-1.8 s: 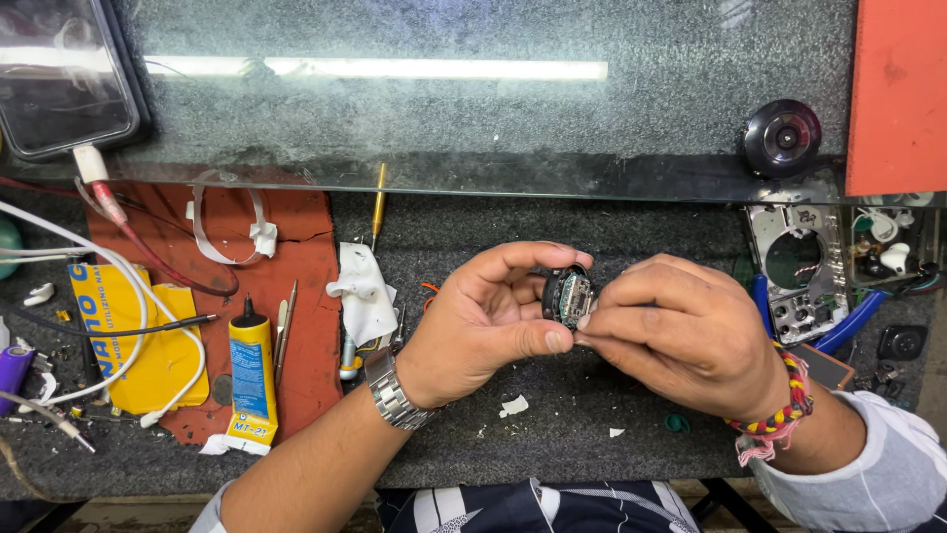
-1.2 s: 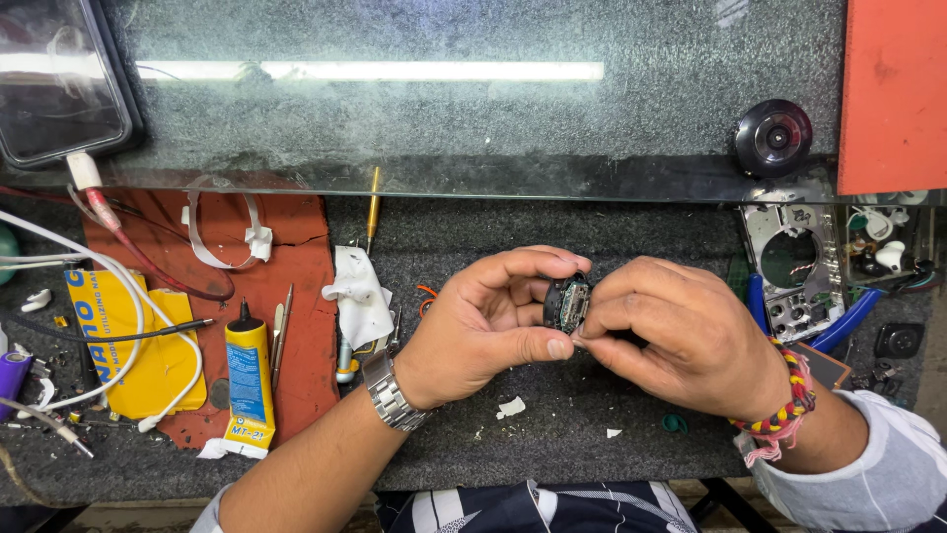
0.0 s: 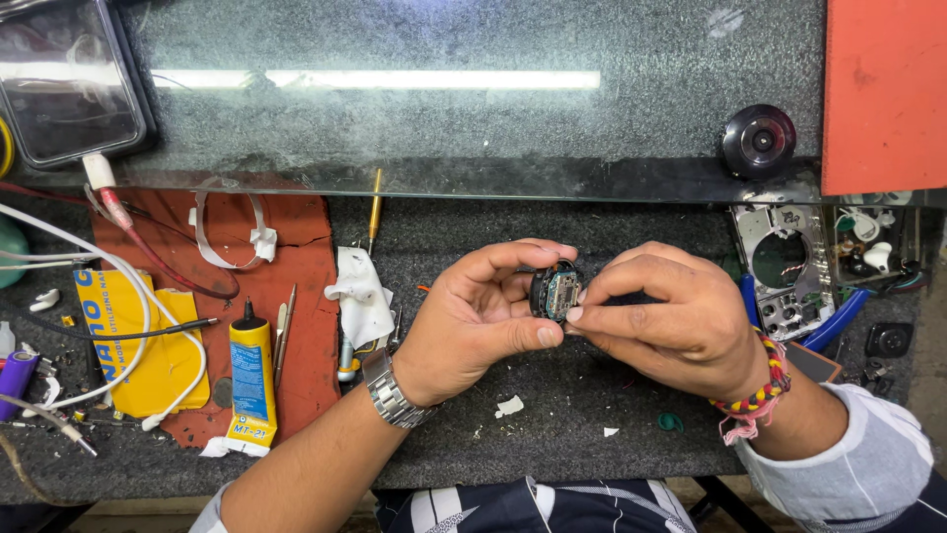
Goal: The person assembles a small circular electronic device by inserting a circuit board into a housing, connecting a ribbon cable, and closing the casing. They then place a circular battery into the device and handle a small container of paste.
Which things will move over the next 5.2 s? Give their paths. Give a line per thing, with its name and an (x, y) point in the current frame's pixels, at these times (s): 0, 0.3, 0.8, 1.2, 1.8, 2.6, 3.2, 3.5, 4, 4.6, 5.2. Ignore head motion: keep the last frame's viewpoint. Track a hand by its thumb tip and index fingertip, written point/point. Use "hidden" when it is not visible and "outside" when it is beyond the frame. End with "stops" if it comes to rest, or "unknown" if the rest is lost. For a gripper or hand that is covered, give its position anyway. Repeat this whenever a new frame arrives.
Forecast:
round black device housing: (555, 292) (559, 297) (560, 296) (559, 294) (562, 294) (565, 298) (534, 286) (545, 284) (544, 278) (546, 275) (565, 272)
small teal circuit board: (562, 293) (567, 299) (566, 297) (568, 297) (580, 315) (634, 263) (621, 263) (605, 266) (621, 270) (654, 283) (643, 280)
left hand: (550, 334)/(553, 259) (556, 338)/(561, 267) (554, 337)/(560, 264) (558, 341)/(565, 255) (557, 342)/(567, 265) (537, 314)/(573, 245) (492, 238)/(572, 242) (524, 270)/(568, 240) (538, 280)/(564, 229) stops
right hand: (585, 337)/(582, 320) (581, 331)/(588, 315) (583, 335)/(589, 322) (574, 329)/(579, 266) (584, 329)/(609, 305) (656, 275)/(672, 240) (647, 258)/(632, 222) (631, 263)/(618, 236) (641, 258)/(630, 235) (615, 278)/(608, 261) (589, 284)/(584, 270)

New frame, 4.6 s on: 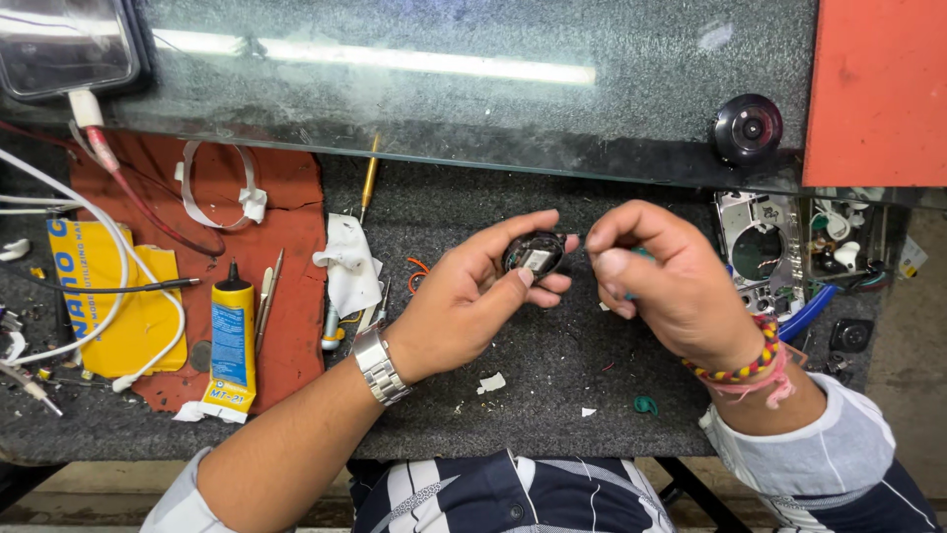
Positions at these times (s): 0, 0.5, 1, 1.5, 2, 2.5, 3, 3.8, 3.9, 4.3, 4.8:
round black device housing: (534, 256) (552, 255) (565, 269) (568, 276) (569, 279) (541, 252) (554, 257) (560, 258) (559, 257) (533, 234) (542, 237)
small teal circuit board: (638, 269) (626, 267) (612, 272) (611, 272) (612, 278) (598, 287) hidden hidden hidden (596, 261) (583, 251)
left hand: (530, 272)/(553, 213) (531, 265)/(552, 216) (551, 301)/(567, 235) (547, 304)/(572, 238) (552, 309)/(571, 244) (525, 265)/(532, 213) (534, 272)/(546, 219) (551, 304)/(554, 215) (554, 303)/(558, 211) (532, 271)/(526, 196) (525, 265)/(536, 191)
right hand: (600, 262)/(595, 247) (575, 268)/(571, 255) (571, 270)/(572, 259) (576, 273)/(578, 261) (575, 280)/(578, 266) (594, 250)/(570, 238) (589, 251)/(576, 241) (600, 241)/(568, 242) (608, 231)/(567, 240) (607, 255)/(581, 227) (599, 256)/(587, 221)

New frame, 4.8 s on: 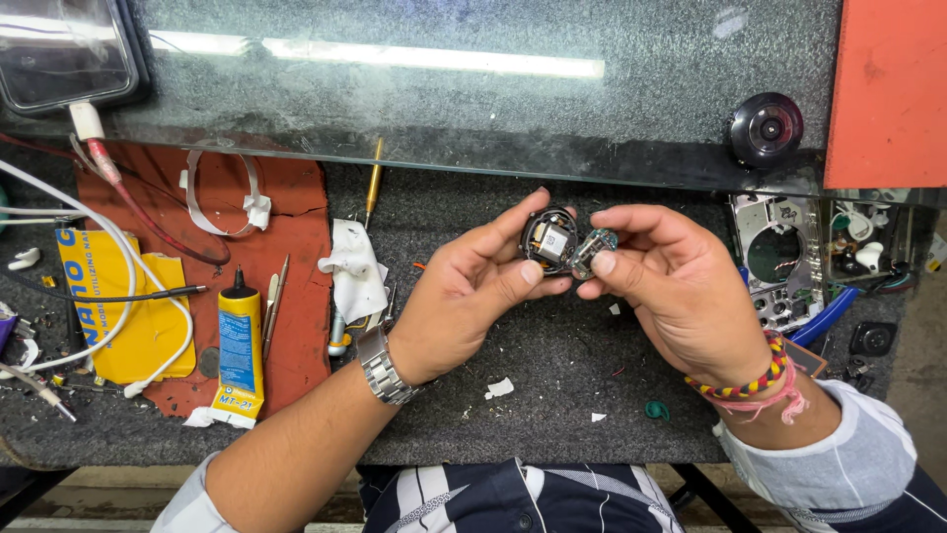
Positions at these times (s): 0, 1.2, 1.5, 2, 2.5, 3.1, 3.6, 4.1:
round black device housing: (550, 240) (550, 255) (549, 255) (543, 251) (543, 251) (543, 249) (551, 254) (560, 260)
small teal circuit board: (592, 253) (567, 261) (563, 262) (556, 269) (584, 250) (581, 262) (562, 264) (563, 271)
left hand: (533, 269)/(544, 192) (532, 260)/(552, 212) (531, 260)/(550, 211) (523, 250)/(545, 209) (522, 248)/(542, 204) (521, 249)/(542, 204) (535, 263)/(553, 212) (551, 291)/(562, 222)
right hand: (609, 259)/(596, 222) (592, 270)/(588, 228) (591, 270)/(590, 240) (577, 297)/(578, 286) (607, 256)/(612, 236) (608, 255)/(608, 237) (592, 266)/(592, 251) (588, 265)/(591, 253)

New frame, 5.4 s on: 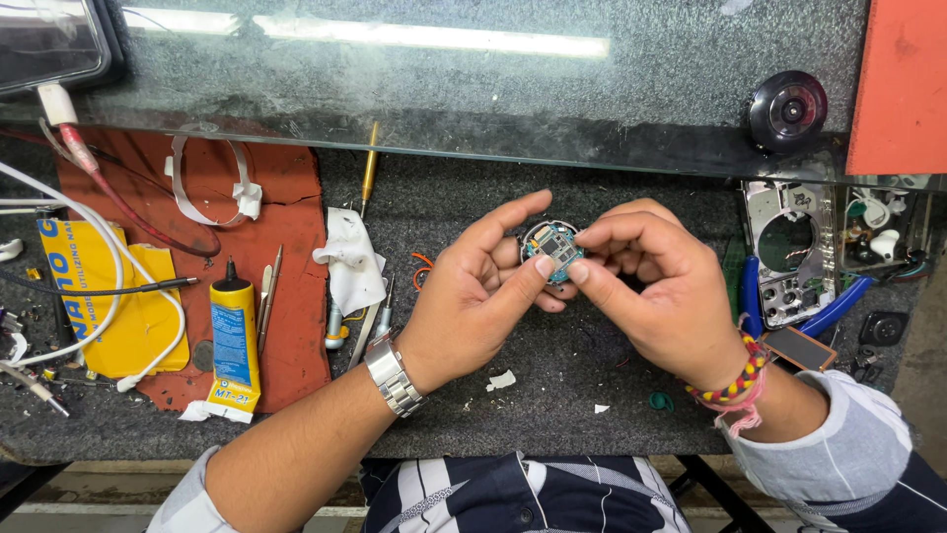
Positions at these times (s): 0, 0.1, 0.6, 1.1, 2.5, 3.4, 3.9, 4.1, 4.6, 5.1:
round black device housing: (550, 249) (551, 249) (548, 252) (554, 262) (559, 271) (563, 276) (560, 277) (558, 268) (560, 261) (564, 275)
small teal circuit board: (555, 253) (554, 252) (551, 253) (557, 265) (564, 274) (565, 277) (563, 280) (559, 271) (561, 264) (568, 278)
left hand: (543, 263)/(544, 197) (544, 259)/(550, 203) (539, 258)/(550, 204) (552, 276)/(560, 216) (560, 292)/(570, 224) (559, 296)/(578, 238) (562, 292)/(572, 224) (550, 275)/(543, 198) (551, 281)/(549, 226) (562, 299)/(565, 241)
right hand: (582, 271)/(585, 241) (592, 265)/(588, 238) (594, 256)/(586, 237) (584, 264)/(586, 240) (595, 265)/(594, 243) (589, 278)/(597, 254) (590, 272)/(595, 249) (593, 260)/(595, 237) (601, 256)/(580, 235) (595, 272)/(582, 249)

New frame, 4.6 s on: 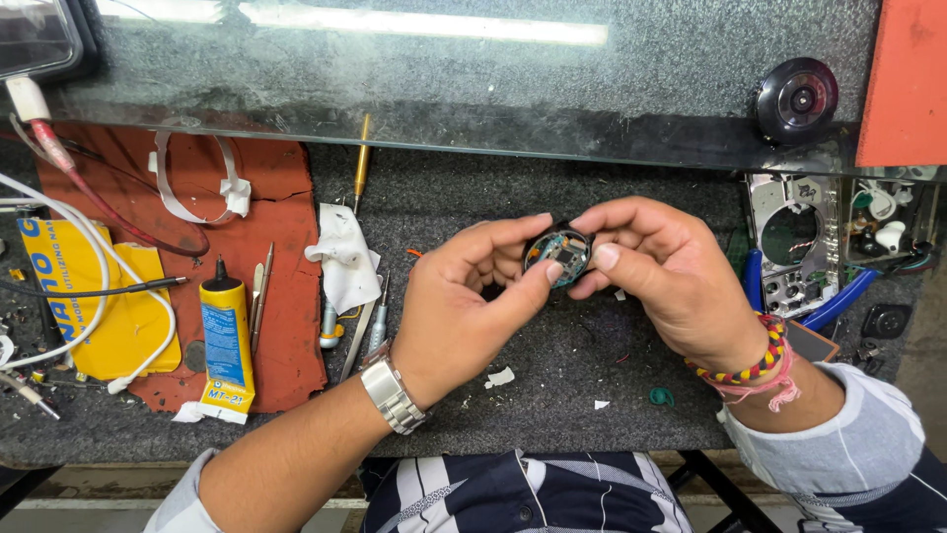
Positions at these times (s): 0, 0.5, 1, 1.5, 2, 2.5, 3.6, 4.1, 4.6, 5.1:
round black device housing: (558, 256) (562, 270) (561, 270) (563, 275) (556, 261) (560, 295) (566, 306) (567, 320) (552, 315) (558, 313)
small teal circuit board: (559, 259) (566, 273) (564, 274) (567, 279) (558, 262) (561, 295) (567, 306) (568, 320) (553, 315) (564, 315)
left hand: (549, 277)/(547, 220) (560, 295)/(563, 237) (556, 290)/(558, 232) (560, 298)/(565, 239) (549, 272)/(544, 269) (543, 278)/(552, 314) (548, 285)/(539, 331) (550, 294)/(549, 340) (563, 316)/(544, 339) (561, 341)/(507, 336)
right hand: (600, 250)/(579, 229) (594, 267)/(581, 243) (592, 267)/(577, 245) (587, 279)/(573, 253) (604, 257)/(570, 248) (581, 302)/(598, 270) (584, 321)/(597, 288) (590, 344)/(600, 309) (580, 308)/(588, 278) (595, 306)/(569, 278)

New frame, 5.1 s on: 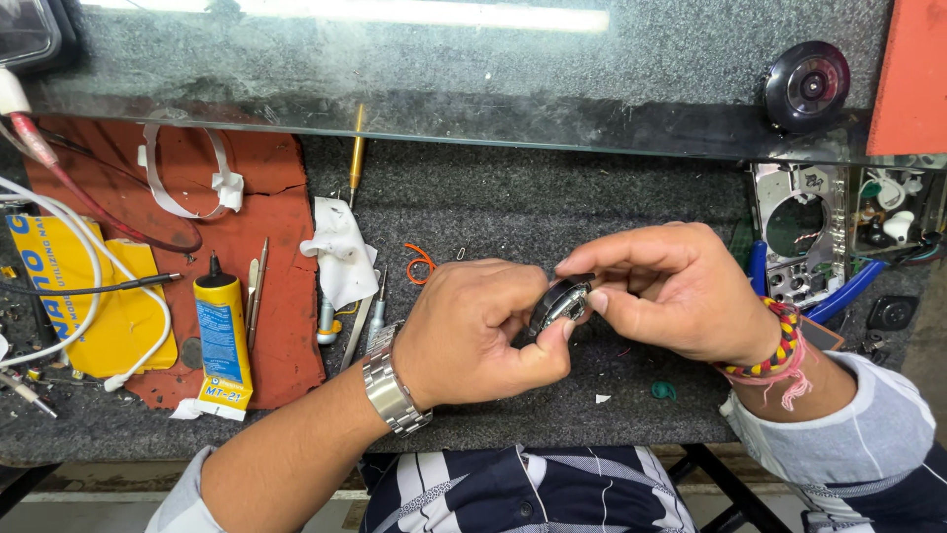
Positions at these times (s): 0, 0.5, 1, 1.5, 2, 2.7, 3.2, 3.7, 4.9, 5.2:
round black device housing: (559, 306) (561, 307) (559, 307) (562, 311) (561, 303) (551, 252) (534, 240) (539, 233) stops
small teal circuit board: (565, 308) (566, 308) (565, 309) (568, 314) (566, 306) (553, 256) (534, 245) (539, 237) stops
glossy black round back cover: (806, 86) (806, 86) (806, 86) (806, 86) (806, 86) (806, 86) (806, 86) (806, 86) (591, 340) hidden
left hand: (562, 335)/(507, 330) (562, 337)/(512, 333) (560, 334)/(511, 331) (569, 340)/(513, 331) (564, 331)/(518, 324) (553, 270)/(545, 257) (537, 254)/(524, 240) (534, 246)/(545, 203) stops
right hand: (597, 299)/(570, 271) (595, 304)/(571, 272) (595, 302)/(570, 272) (595, 306)/(574, 278) (596, 303)/(570, 269) (584, 261)/(571, 230) (669, 218)/(682, 202) (792, 149)/(841, 88) (608, 324)/(595, 315) (581, 513)/(567, 507)

